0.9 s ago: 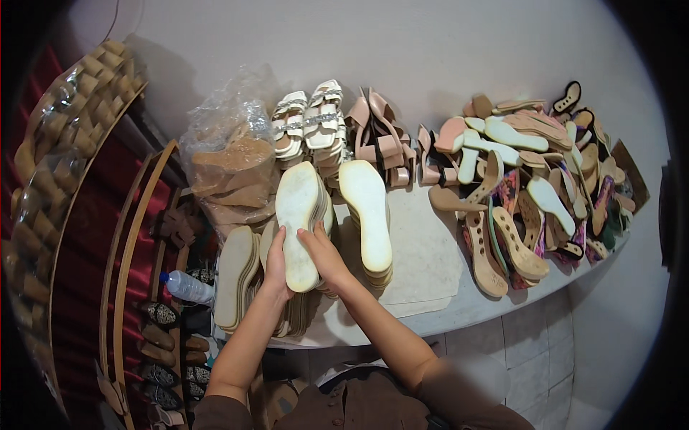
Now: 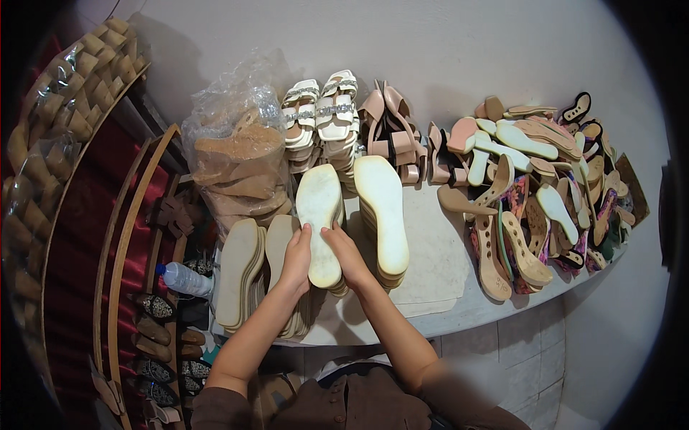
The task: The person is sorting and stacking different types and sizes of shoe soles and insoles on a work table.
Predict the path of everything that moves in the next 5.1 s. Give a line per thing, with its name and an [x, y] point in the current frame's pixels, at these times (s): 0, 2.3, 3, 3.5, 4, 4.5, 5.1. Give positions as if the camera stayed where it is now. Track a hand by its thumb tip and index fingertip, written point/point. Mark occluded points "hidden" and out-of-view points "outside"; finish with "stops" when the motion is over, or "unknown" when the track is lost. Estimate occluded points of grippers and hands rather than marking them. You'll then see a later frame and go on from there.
left hand: [307, 225]/[321, 225] [311, 235]/[311, 218] [298, 217]/[313, 207] unknown
right hand: [326, 229]/[332, 225] [350, 226]/[336, 214] [347, 218]/[336, 208] [351, 219]/[340, 213] [353, 228]/[345, 216] [382, 246]/[369, 222] [504, 254]/[496, 243]

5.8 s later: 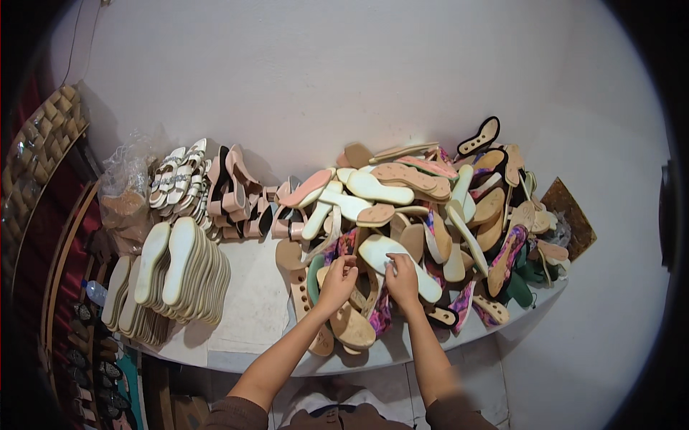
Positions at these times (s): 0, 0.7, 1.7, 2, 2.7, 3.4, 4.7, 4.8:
white insole: [379, 189] [373, 188] [216, 222] [153, 249] [152, 256] [157, 258] [152, 260] [151, 260]
left hand: [356, 268]/[354, 258] [372, 205]/[369, 202] [212, 257]/[214, 243] [142, 276]/[145, 268] [144, 275]/[145, 270] [146, 276]/[146, 270] [142, 275]/[141, 270] [140, 274]/[140, 269]
right hand: [390, 266]/[390, 257] [398, 207]/[397, 190] [221, 287]/[226, 257] [147, 305]/[150, 282] [145, 300]/[148, 282] unknown

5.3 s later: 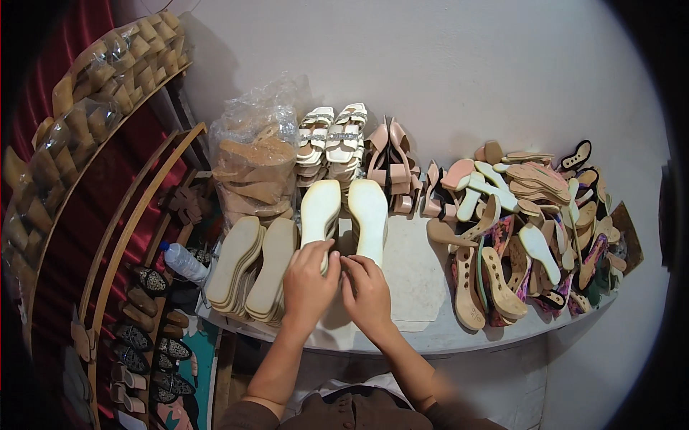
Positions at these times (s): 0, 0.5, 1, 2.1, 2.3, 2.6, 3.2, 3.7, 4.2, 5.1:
white insole: [539, 252] [539, 252] [535, 250] [494, 230] [497, 230] [500, 231] [507, 221] [508, 201] [503, 204] [483, 213]
white insole with tan underside: [532, 207] [532, 207] [532, 207] [546, 177] [539, 197] [511, 234] [508, 219] [508, 199] [502, 201] [481, 212]
white insole with tan underside: [538, 176] [538, 176] [538, 176] [538, 176] [538, 176] [538, 176] [538, 179] [532, 160] [529, 188] [511, 216]
white insole with tan underside: hidden hidden hidden hidden hidden hidden [573, 178] [573, 178] [573, 178] [552, 188]
left hand: [336, 254]/[332, 244] [457, 284]/[458, 274] [517, 275]/[513, 269] [485, 231]/[496, 229] [488, 230]/[498, 229] [501, 235]/[501, 235] [515, 232]/[504, 224] [516, 210]/[507, 205] [509, 209]/[502, 207] [482, 215]/[491, 223]
right hand: [347, 275]/[349, 259] [464, 287]/[464, 276] [537, 276]/[547, 251] [550, 179]/[551, 172] [546, 177]/[540, 172] [515, 208]/[508, 204] [539, 192]/[538, 176] [543, 184]/[537, 179] [539, 206]/[530, 202] [535, 206]/[536, 199]

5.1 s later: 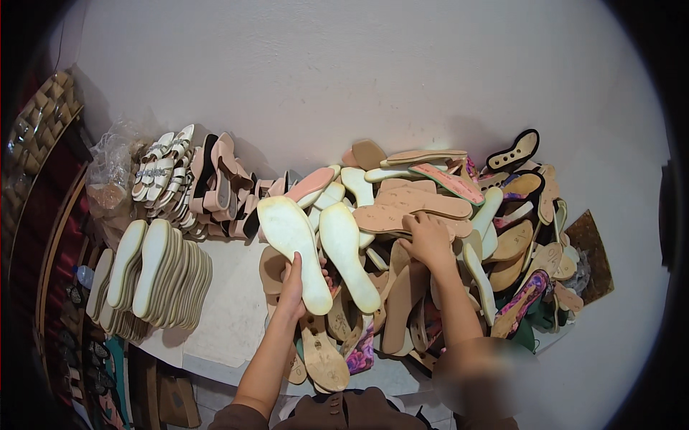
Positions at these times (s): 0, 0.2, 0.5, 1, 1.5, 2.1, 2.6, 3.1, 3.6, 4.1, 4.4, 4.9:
white insole: [296, 250] [292, 256] [270, 261] [213, 290] [220, 307] [210, 308] [211, 317] [221, 315] [250, 283] [261, 292] [223, 316] [206, 339]
white insole with tan underside: [294, 248] [290, 254] [268, 259] [211, 288] [219, 305] [210, 306] [210, 315] [220, 313] [250, 281] [260, 290] [217, 315] [203, 337]
white insole with tan underside: [347, 255] [347, 255] [347, 255] [347, 255] [347, 255] [246, 305] [233, 319] [220, 319] stops
white insole with tan underside: [404, 220] [396, 212] [354, 174] [237, 299] [224, 330] stops
white insole: [244, 239] [244, 239] [244, 239] [244, 239] [244, 239] [244, 239] [244, 239] [244, 239] [320, 216] [301, 179] [241, 250] [209, 312]
left hand: [297, 252]/[320, 260] [292, 260]/[308, 262] [269, 266]/[283, 265] [215, 298]/[223, 292] [221, 316]/[228, 311] [211, 318]/[219, 313] [211, 326]/[218, 321] [222, 325]/[229, 318] [250, 292]/[260, 290] [252, 295]/[281, 308] [217, 329]/[236, 325] [202, 348]/[214, 344]
right hand: [409, 233]/[413, 223] [405, 227]/[409, 216] [387, 206]/[392, 194] [265, 305]/[270, 294] [300, 304]/[303, 289] [254, 342]/[259, 320] [234, 349]/[238, 332] [257, 334]/[260, 320] [360, 226]/[367, 210] [358, 177]/[367, 166] [296, 219]/[296, 213] [226, 270]/[239, 272]

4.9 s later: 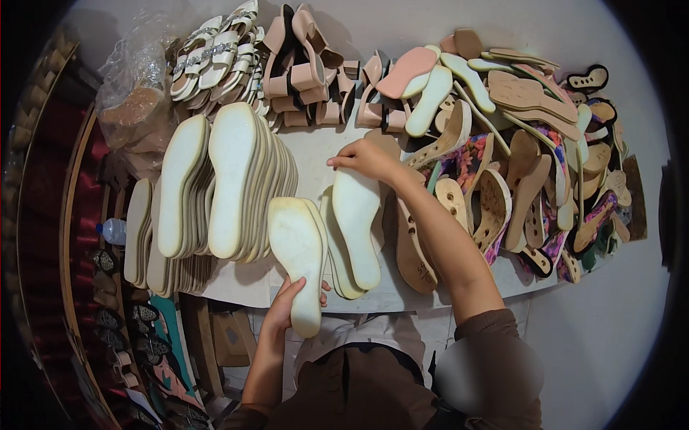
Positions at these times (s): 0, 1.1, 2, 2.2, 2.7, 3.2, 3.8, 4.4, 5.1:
white insole: [304, 262] [320, 260] [321, 258] [321, 260] [326, 253] [318, 257] [322, 257] [332, 253] [293, 120]
white insole with tan underside: [298, 261] [316, 259] [320, 256] [320, 258] [326, 251] [316, 255] [320, 255] [330, 250] [290, 116]
white insole with tan underside: [339, 247] [338, 227] [352, 218] [354, 223] [211, 167] [155, 225] [163, 225] [184, 219] [184, 219]
white insole with tan underside: [334, 252] [338, 230] [350, 221] [351, 225] [211, 178] [160, 233] [166, 233] [185, 228] [185, 228]
white insole: [357, 220] [343, 219] [355, 213] [357, 217] [211, 153] [152, 217] [161, 216] [182, 212] [182, 212]
left hand: [302, 277]/[313, 267] [319, 276]/[328, 268] [324, 273]/[331, 262] [325, 273]/[329, 264] [330, 269]/[330, 256] [324, 275]/[321, 255] [324, 275]/[323, 256] [333, 270]/[337, 255] [334, 163]/[322, 140]
right hand: [328, 164]/[340, 166] [337, 267]/[352, 232] [353, 252]/[371, 218] [354, 251]/[374, 219] [298, 208]/[275, 138] [227, 225]/[180, 189] [227, 235]/[183, 184] [293, 186]/[295, 147] [350, 177]/[346, 115]

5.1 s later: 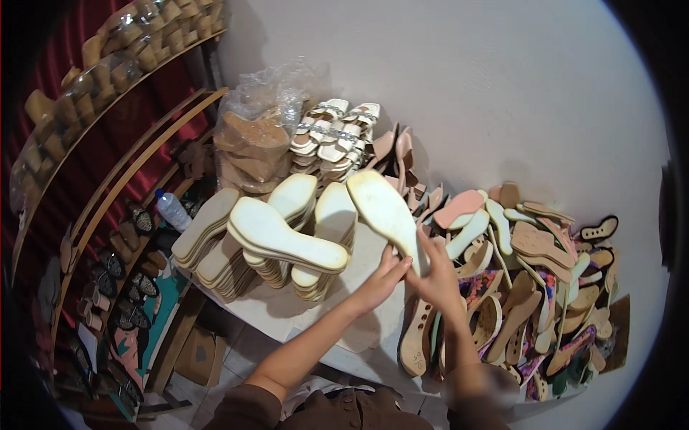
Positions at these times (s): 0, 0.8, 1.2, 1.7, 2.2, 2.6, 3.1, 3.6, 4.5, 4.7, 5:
white insole: [388, 219] [307, 194] [308, 195] [313, 197] stops
white insole with tan underside: [388, 216] [306, 191] [308, 192] [312, 194] stops
left hand: [404, 257]/[396, 239] [278, 184]/[280, 167] [284, 192]/[286, 178] [292, 203]/[295, 187] [359, 285]/[368, 267] [419, 323]/[422, 317] [476, 296]/[476, 290] [453, 260]/[448, 241] [475, 242]/[469, 231] [467, 233]/[467, 225] [460, 237]/[460, 228]
right hand: [407, 270]/[420, 231] [341, 220]/[335, 188] [338, 221]/[335, 191] [348, 204]/[353, 187] [392, 242]/[390, 230] [430, 298]/[429, 290] [491, 296]/[490, 286] [490, 249]/[493, 243] [483, 246]/[477, 239] [498, 234]/[496, 231] [494, 238]/[500, 237]

